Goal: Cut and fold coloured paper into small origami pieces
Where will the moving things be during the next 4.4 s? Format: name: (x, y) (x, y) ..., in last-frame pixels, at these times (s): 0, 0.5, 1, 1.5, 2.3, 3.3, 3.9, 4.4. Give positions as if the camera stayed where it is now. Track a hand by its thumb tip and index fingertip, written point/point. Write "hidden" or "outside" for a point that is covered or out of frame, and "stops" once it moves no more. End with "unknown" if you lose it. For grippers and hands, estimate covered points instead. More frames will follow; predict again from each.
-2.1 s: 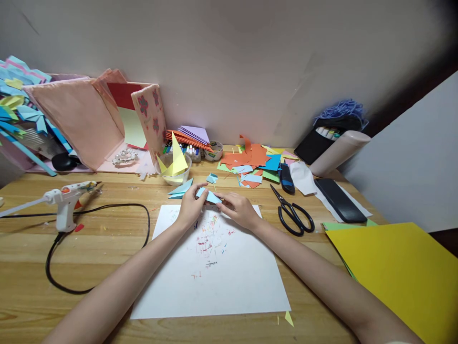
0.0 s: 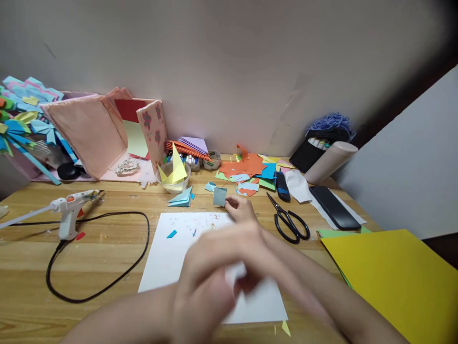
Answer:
light blue origami paper: (220, 197) (217, 197) (218, 198) (214, 200) (215, 200) (219, 206) stops
left hand: (222, 224)/(225, 225) (221, 203)/(220, 199) (217, 200)/(222, 208) (217, 200)/(216, 201) (221, 202)/(222, 203) (215, 197)/(224, 209) (223, 207)/(224, 212) (222, 207)/(226, 213)

